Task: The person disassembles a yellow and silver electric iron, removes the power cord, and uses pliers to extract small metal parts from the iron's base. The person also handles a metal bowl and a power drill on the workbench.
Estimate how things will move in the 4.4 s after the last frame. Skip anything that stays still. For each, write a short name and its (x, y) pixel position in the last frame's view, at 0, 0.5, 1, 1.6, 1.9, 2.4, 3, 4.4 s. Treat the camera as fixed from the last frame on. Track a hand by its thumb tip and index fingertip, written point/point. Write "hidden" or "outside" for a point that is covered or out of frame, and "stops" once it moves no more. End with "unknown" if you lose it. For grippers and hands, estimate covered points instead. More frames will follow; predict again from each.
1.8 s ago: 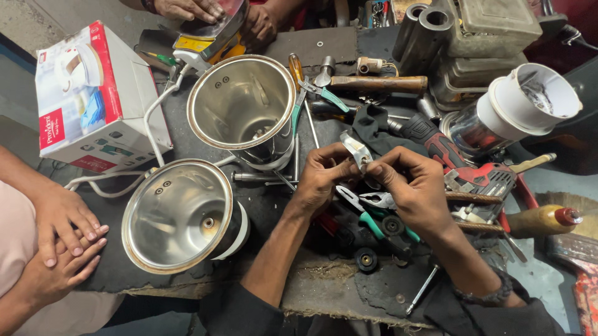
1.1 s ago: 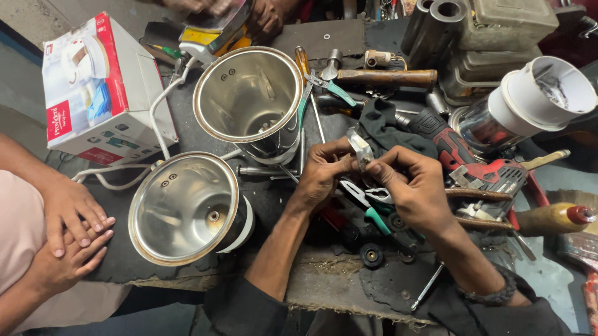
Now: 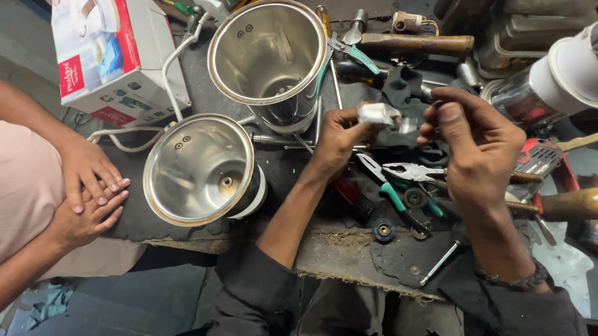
small steel mixer blade: (385, 118) (398, 119) (391, 114) (391, 110) (388, 111) (391, 115) (382, 126) (379, 110)
brown-handled combination pliers: (432, 174) (432, 174) (432, 174) (432, 174) (432, 174) (432, 174) (432, 174) (428, 153)
left hand: (380, 123)/(388, 116) (389, 129)/(394, 119) (387, 125)/(393, 124) (383, 118)/(393, 117) (380, 119)/(389, 120) (382, 120)/(391, 120) (379, 124)/(387, 122) (375, 115)/(374, 103)
right hand: (444, 107)/(435, 100) (412, 125)/(414, 113) (419, 125)/(418, 108) (416, 128)/(420, 103) (414, 127)/(413, 112) (416, 126)/(413, 111) (404, 131)/(405, 117) (418, 186)/(422, 152)

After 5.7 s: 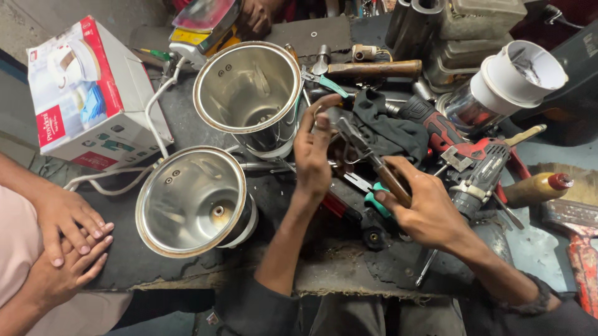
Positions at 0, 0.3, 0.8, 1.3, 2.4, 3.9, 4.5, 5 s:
small steel mixer blade: (344, 138) (366, 144) (346, 151) (351, 127) (360, 133) (358, 140) (353, 131) (360, 139)
brown-handled combination pliers: (377, 164) (398, 166) (377, 178) (396, 161) (407, 156) stops
left hand: (329, 121)/(333, 92) (383, 163)/(352, 114) (360, 166)/(336, 127) (369, 168)/(366, 107) (352, 142)/(364, 133) (356, 145)/(360, 134) stops
right hand: (377, 195)/(384, 166) (393, 208)/(394, 187) (371, 218)/(374, 187) (408, 190)/(411, 150) (416, 187)/(417, 145) (419, 188)/(423, 145) (419, 189)/(423, 146) (415, 193)/(422, 148)

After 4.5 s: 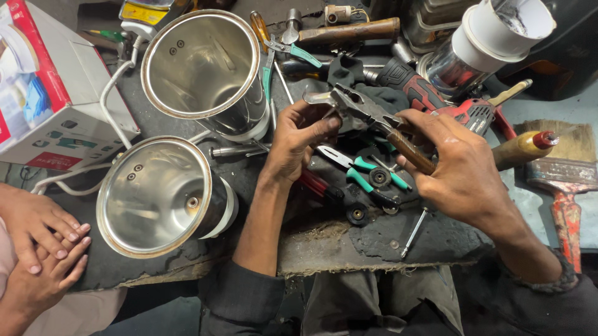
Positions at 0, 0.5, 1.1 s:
small steel mixer blade: (329, 105) (337, 113) (338, 114)

